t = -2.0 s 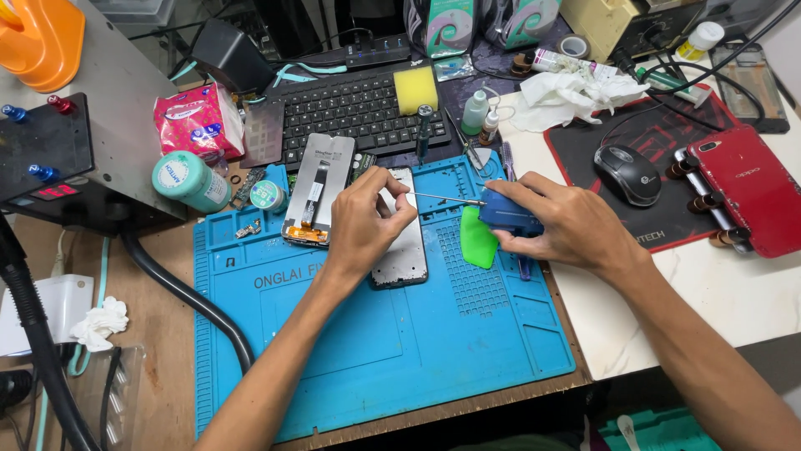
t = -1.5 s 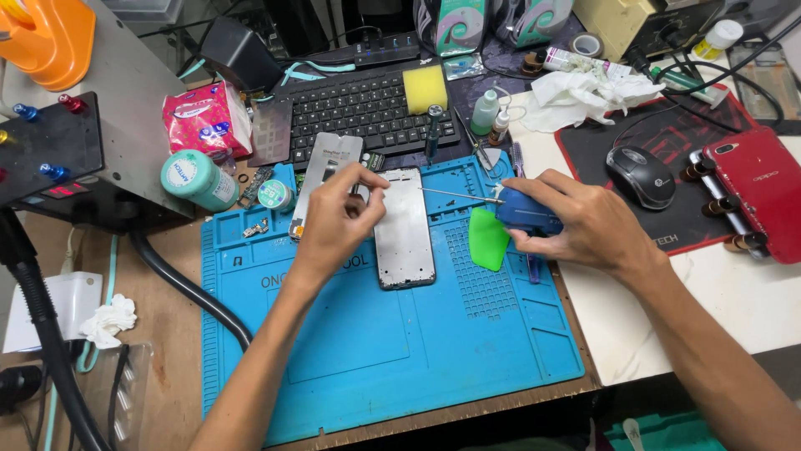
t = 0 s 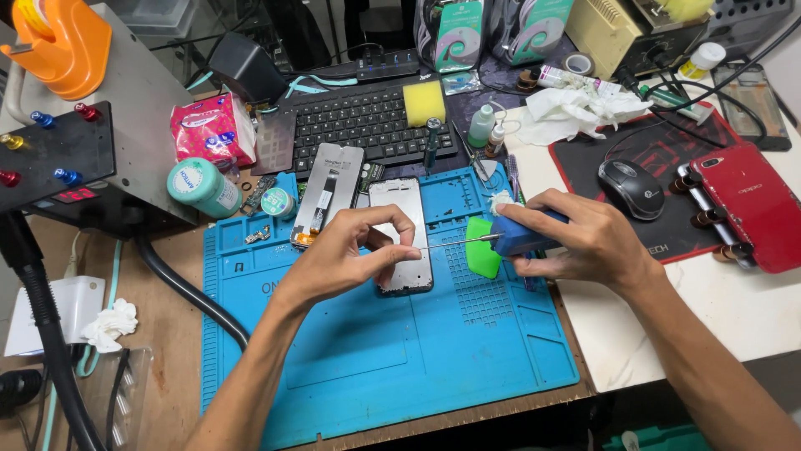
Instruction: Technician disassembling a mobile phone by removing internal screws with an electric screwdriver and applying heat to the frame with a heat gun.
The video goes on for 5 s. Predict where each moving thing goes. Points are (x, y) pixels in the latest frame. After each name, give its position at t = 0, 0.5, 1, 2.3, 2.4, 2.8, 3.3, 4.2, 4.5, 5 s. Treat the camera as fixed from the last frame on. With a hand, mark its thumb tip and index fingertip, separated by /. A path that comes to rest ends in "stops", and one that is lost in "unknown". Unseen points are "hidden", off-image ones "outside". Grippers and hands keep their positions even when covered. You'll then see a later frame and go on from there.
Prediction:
blue electric screwdriver: (523, 233) (545, 219) (556, 190) (551, 218) stops
black heat gun with hose: (14, 231) (14, 231) (14, 231) (14, 231) (14, 231) (14, 231) (14, 231) outside outside (83, 228)
left hand: (418, 254)/(418, 252) (382, 232)/(384, 228) (448, 196)/(452, 195) (390, 218)/(387, 238) (364, 213)/(361, 230) (78, 228)/(107, 268) outside/(59, 248) outside outside outside
right hand: (513, 255)/(505, 215) (526, 238)/(522, 195) (532, 206)/(546, 162) (519, 201)/(560, 183) (513, 206)/(564, 173) (387, 301)/(396, 275) (265, 342)/(265, 330) (326, 324)/(325, 307) (357, 304)/(356, 293) (438, 226)/(440, 223)

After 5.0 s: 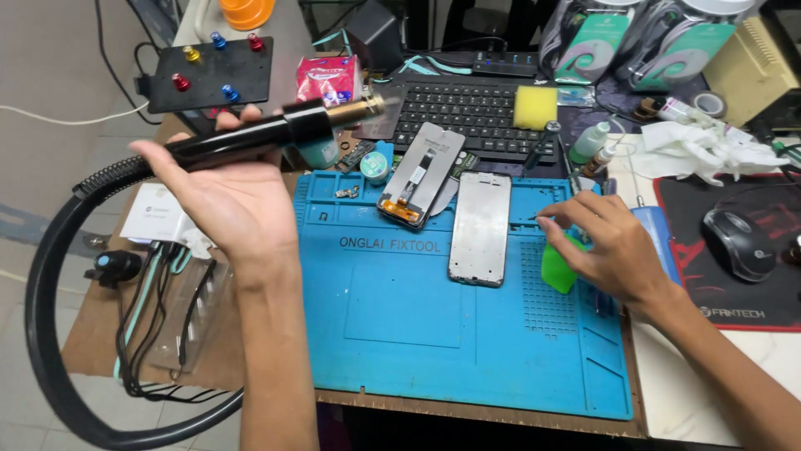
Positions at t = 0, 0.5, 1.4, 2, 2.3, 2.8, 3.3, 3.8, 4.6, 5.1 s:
black heat gun with hose: (257, 138) (389, 146) (381, 157) (395, 172) (443, 177) (500, 163) (484, 156) (486, 161) (506, 156) (508, 161)
left hand: (135, 151)/(191, 148) (358, 132)/(367, 115) (324, 135)/(354, 142) (353, 143)/(366, 160) (427, 133)/(422, 152) (528, 117)/(519, 172) (497, 109)/(492, 161) (506, 118)/(499, 169) (526, 110)/(518, 159) (525, 111)/(522, 146)
right hand: (543, 226)/(544, 224) (496, 288)/(498, 271) (462, 268)/(502, 203) (496, 265)/(486, 196) (570, 220)/(580, 177) (604, 204)/(601, 192) (598, 202)/(588, 198) (604, 198)/(611, 225) (598, 207)/(607, 227) (598, 207)/(606, 224)

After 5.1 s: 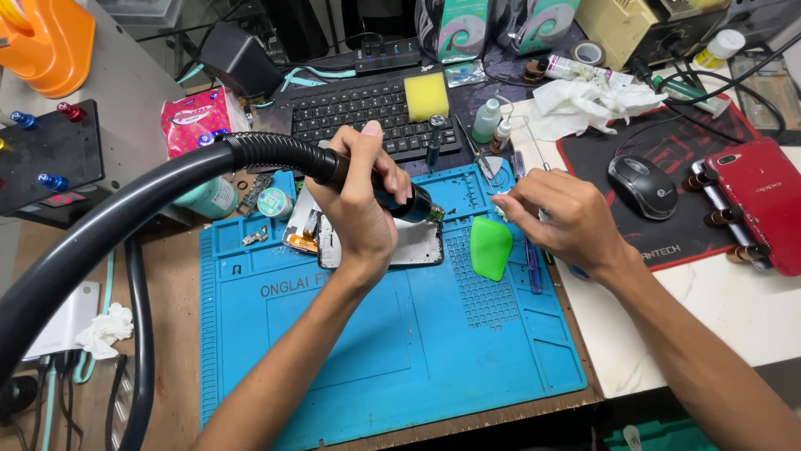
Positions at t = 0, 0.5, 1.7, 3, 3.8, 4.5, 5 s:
left hand: (379, 131)/(386, 169) (362, 123)/(384, 181) (375, 128)/(388, 180) (377, 126)/(388, 178) (366, 120)/(377, 173) (371, 124)/(381, 175) (374, 126)/(384, 176)

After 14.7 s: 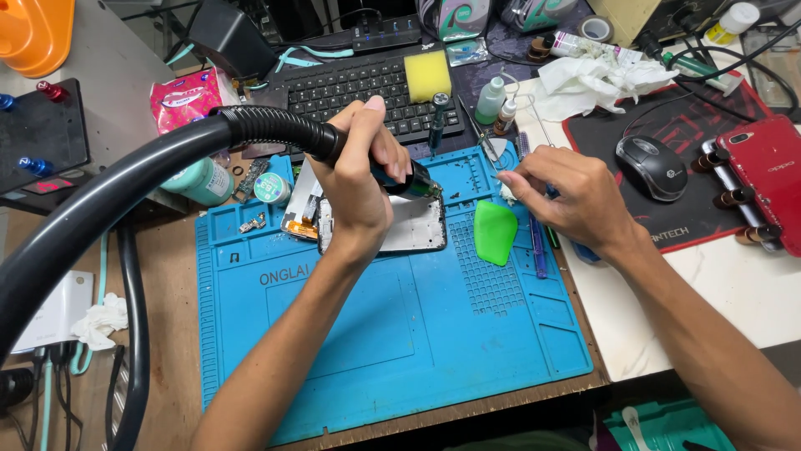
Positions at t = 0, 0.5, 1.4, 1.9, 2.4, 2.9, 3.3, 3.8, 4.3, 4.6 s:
left hand: (381, 103)/(390, 161) (383, 104)/(392, 162) (393, 107)/(398, 162) (398, 107)/(401, 165) (403, 111)/(403, 168) (403, 112)/(405, 171) (407, 115)/(409, 172) (395, 108)/(398, 166) (385, 105)/(390, 165) (387, 105)/(390, 165)

